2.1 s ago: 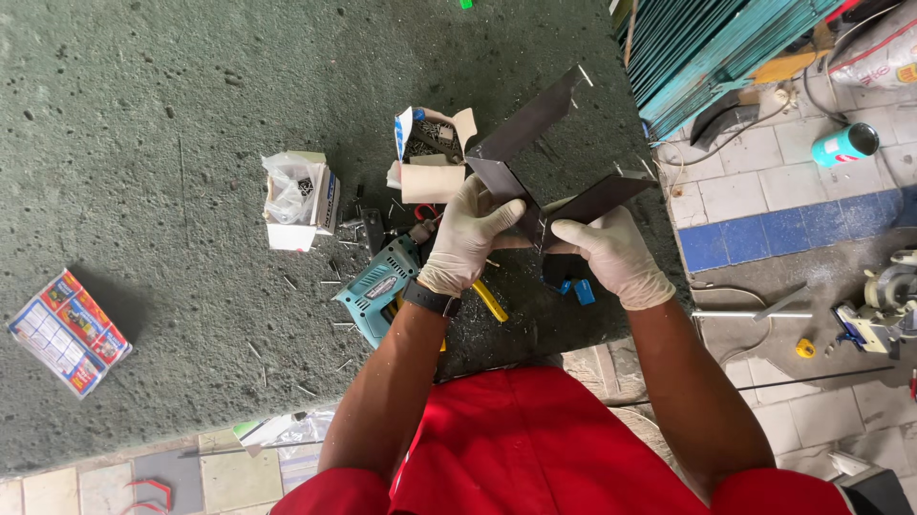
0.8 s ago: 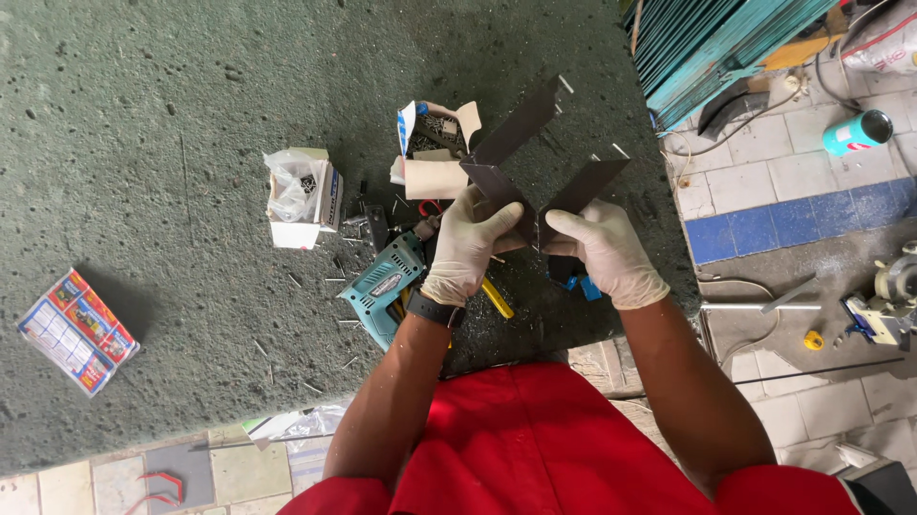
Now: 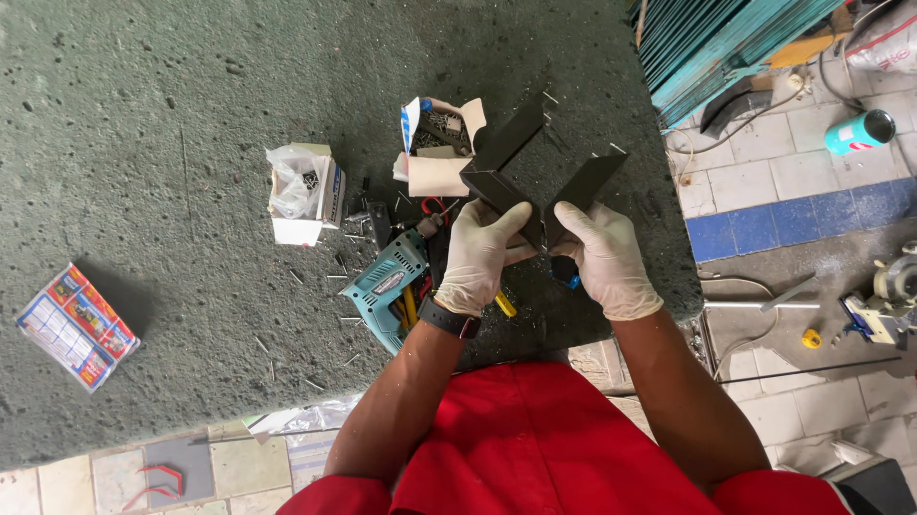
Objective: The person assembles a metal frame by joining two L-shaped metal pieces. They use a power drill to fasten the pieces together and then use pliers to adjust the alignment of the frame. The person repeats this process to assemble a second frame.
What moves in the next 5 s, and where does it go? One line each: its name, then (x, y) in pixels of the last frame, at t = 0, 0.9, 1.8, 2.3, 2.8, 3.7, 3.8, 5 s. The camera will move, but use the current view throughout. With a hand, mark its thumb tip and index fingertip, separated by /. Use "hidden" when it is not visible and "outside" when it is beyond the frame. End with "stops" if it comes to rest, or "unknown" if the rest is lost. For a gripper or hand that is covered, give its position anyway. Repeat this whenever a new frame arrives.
dark U-shaped metal frame: (516, 196) (547, 179) (546, 177) (553, 173) (575, 173) (575, 164) (583, 150) (630, 140)
left hand: (534, 208)/(511, 206) (551, 138)/(536, 150) (526, 130)/(522, 155) (566, 133)/(540, 137) (581, 128)/(558, 126) (567, 121)/(535, 110) (619, 123)/(595, 111) (648, 231)/(649, 183)
right hand: (561, 215)/(560, 217) (616, 142)/(616, 171) (625, 134)/(605, 171) (638, 127)/(611, 133) (621, 130)/(651, 145) (636, 116)/(633, 140) (663, 110)/(642, 139) (614, 207)/(654, 179)

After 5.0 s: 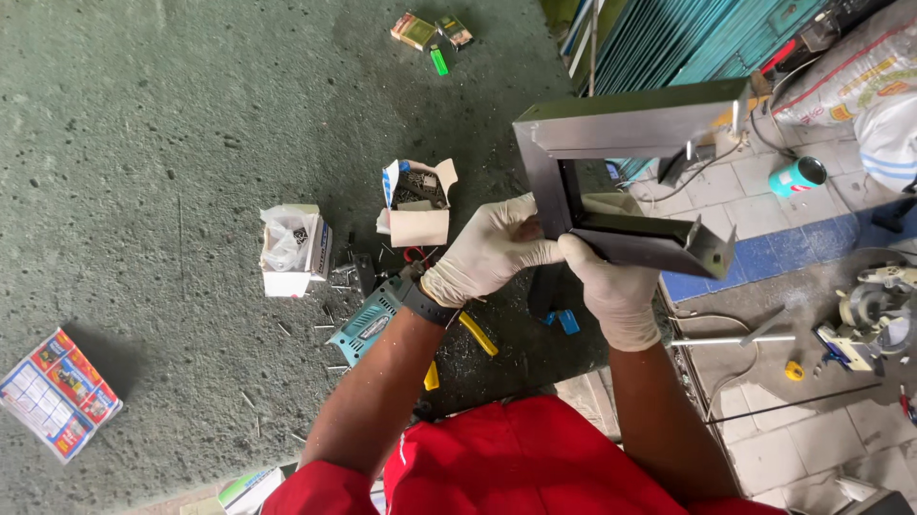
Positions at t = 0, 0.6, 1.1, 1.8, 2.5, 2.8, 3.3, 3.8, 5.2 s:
dark U-shaped metal frame: (566, 183) (530, 181) (572, 214) (554, 224) (546, 228) (535, 227) (549, 223) (510, 233) (511, 234)
teal power drill: (367, 323) (367, 323) (367, 323) (367, 323) (367, 323) (367, 323) (367, 323) (367, 323) (429, 275)
left hand: (587, 253)/(586, 216) (564, 256)/(532, 214) (548, 266)/(543, 227) (480, 199)/(463, 204) (480, 204)/(469, 183) (473, 220)/(471, 194) (495, 223)/(486, 215) (468, 277)/(463, 280) (440, 288)/(425, 285)
right hand: (562, 238)/(591, 214) (569, 245)/(581, 206) (581, 188)/(559, 173) (546, 222)/(542, 187) (536, 232)/(542, 213) (513, 271)/(527, 229) (531, 256)/(543, 235) (526, 261)/(531, 237) (529, 262)/(533, 239)

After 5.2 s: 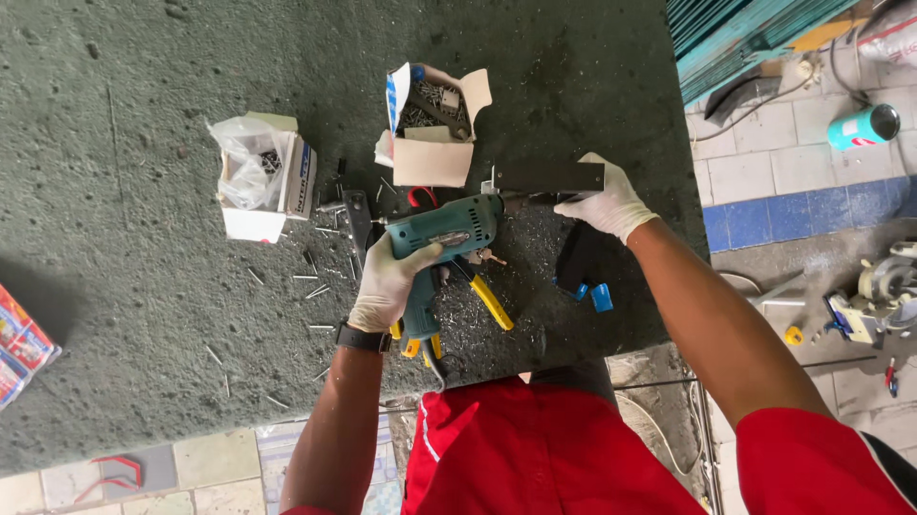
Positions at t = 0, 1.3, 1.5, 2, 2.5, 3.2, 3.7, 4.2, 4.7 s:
dark U-shaped metal frame: (546, 179) (546, 188) (544, 188) (543, 189) (544, 187) (546, 184) (546, 183) (546, 180) (569, 202)
teal power drill: (441, 236) (449, 215) (449, 214) (449, 214) (449, 211) (450, 212) (462, 206) (387, 256) (367, 264)
left hand: (455, 256)/(435, 246) (470, 227)/(450, 218) (468, 224)/(448, 217) (463, 227)/(444, 220) (464, 224)/(446, 217) (463, 222)/(445, 218) (481, 209)/(461, 206) (378, 258)/(378, 273) (360, 277)/(340, 303)
right hand: (563, 217)/(574, 188) (556, 213)/(566, 188) (554, 212)/(566, 188) (554, 212)/(565, 188) (555, 214)/(567, 190) (555, 216)/(569, 189) (556, 216)/(573, 187) (557, 214)/(579, 183) (532, 245)/(550, 234)

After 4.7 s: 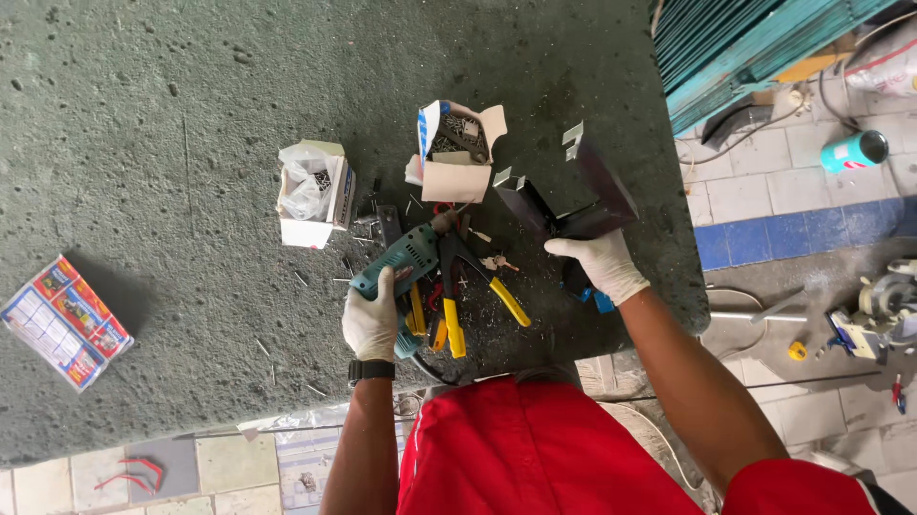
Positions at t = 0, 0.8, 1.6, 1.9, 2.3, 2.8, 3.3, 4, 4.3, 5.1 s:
dark U-shaped metal frame: (573, 212) (606, 270) (685, 325) (689, 336) (688, 324) (656, 259) (651, 255) (552, 198) (549, 198) (546, 188)
yellow-handled rivet pliers: (463, 279) (463, 279) (463, 279) (463, 279) (463, 279) (463, 279) (472, 271) (492, 288) (531, 287) (522, 262)
left hand: (394, 276)/(373, 301) (578, 321)/(563, 286) (624, 361)/(622, 325) (628, 364)/(633, 334) (608, 373)/(611, 282) (568, 315)/(565, 280) (525, 295)/(454, 265) (523, 320)/(467, 271) (529, 328)/(534, 293) (527, 272)/(531, 236)
right hand: (542, 248)/(558, 238) (560, 294)/(569, 290) (611, 347)/(667, 279) (610, 346)/(662, 286) (614, 324)/(659, 295) (602, 301)/(622, 294) (624, 290)/(642, 292) (566, 221)/(575, 209) (566, 219)/(572, 210) (556, 216)/(576, 192)

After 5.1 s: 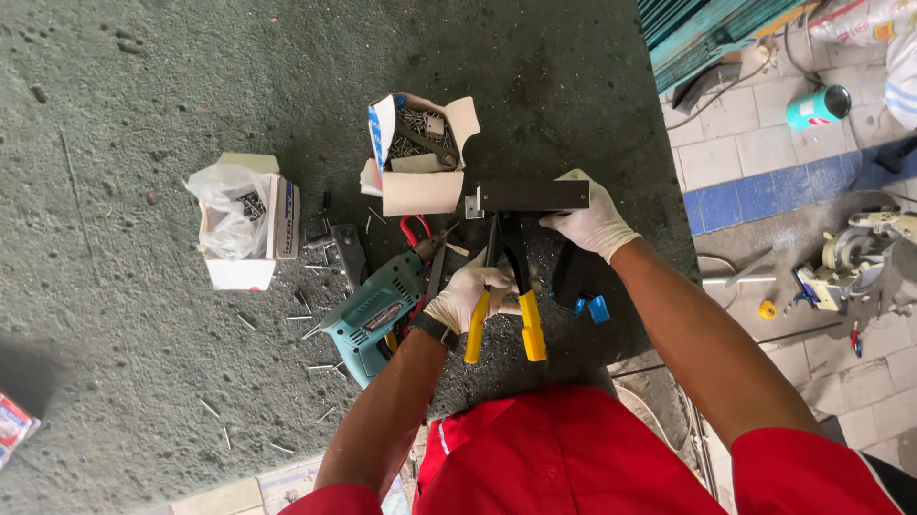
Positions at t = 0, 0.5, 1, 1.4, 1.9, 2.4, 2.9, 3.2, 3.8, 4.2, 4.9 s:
yellow-handled rivet pliers: (506, 279) (515, 271) (504, 263) (515, 264) (513, 275) (484, 324) (445, 349) (431, 329) (440, 316) (446, 308) (483, 316)
left hand: (513, 293)/(513, 246) (545, 274)/(540, 278) (513, 269)/(499, 287) (535, 244)/(541, 280) (543, 277)/(534, 286) (514, 324)/(507, 322) (466, 328)/(456, 323) (452, 353)/(445, 338) (331, 271)/(332, 272) (369, 267)/(363, 256) (413, 275)/(411, 270)
right hand: (541, 223)/(562, 193) (536, 229)/(552, 201) (545, 223)/(549, 196) (541, 223)/(549, 197) (539, 228)/(548, 203) (552, 238)/(575, 183) (462, 342)/(461, 339) (483, 333)/(486, 319) (485, 332)/(488, 299) (484, 325)/(488, 291) (519, 339)/(525, 307)

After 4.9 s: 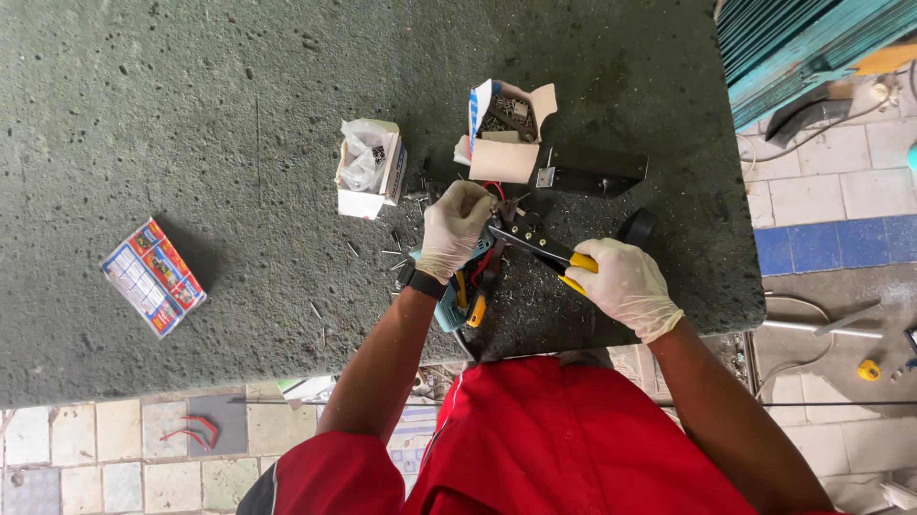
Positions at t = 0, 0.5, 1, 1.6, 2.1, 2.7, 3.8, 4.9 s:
dark U-shaped metal frame: (593, 172) (593, 172) (593, 172) (593, 172) (593, 172) (566, 174) (781, 217) (700, 195)
yellow-handled rivet pliers: (542, 253) (545, 250) (536, 243) (521, 271) (498, 275) stops
short dark metal piece: (636, 229) (636, 229) (636, 229) (634, 230) (611, 244) (524, 235) (701, 140) (703, 134)
left hand: (490, 210)/(490, 205) (524, 257)/(517, 222) (520, 256)/(515, 241) (543, 283)/(504, 257) (616, 301)/(586, 249) (569, 251)/(529, 233) (740, 186)/(696, 159) (671, 241)/(649, 205)
right hand: (569, 278)/(578, 255) (572, 276)/(582, 252) (567, 274)/(574, 252) (605, 248)/(639, 239) (591, 255)/(619, 243) (567, 185)/(547, 148) (764, 156)/(725, 130) (760, 164)/(760, 106)

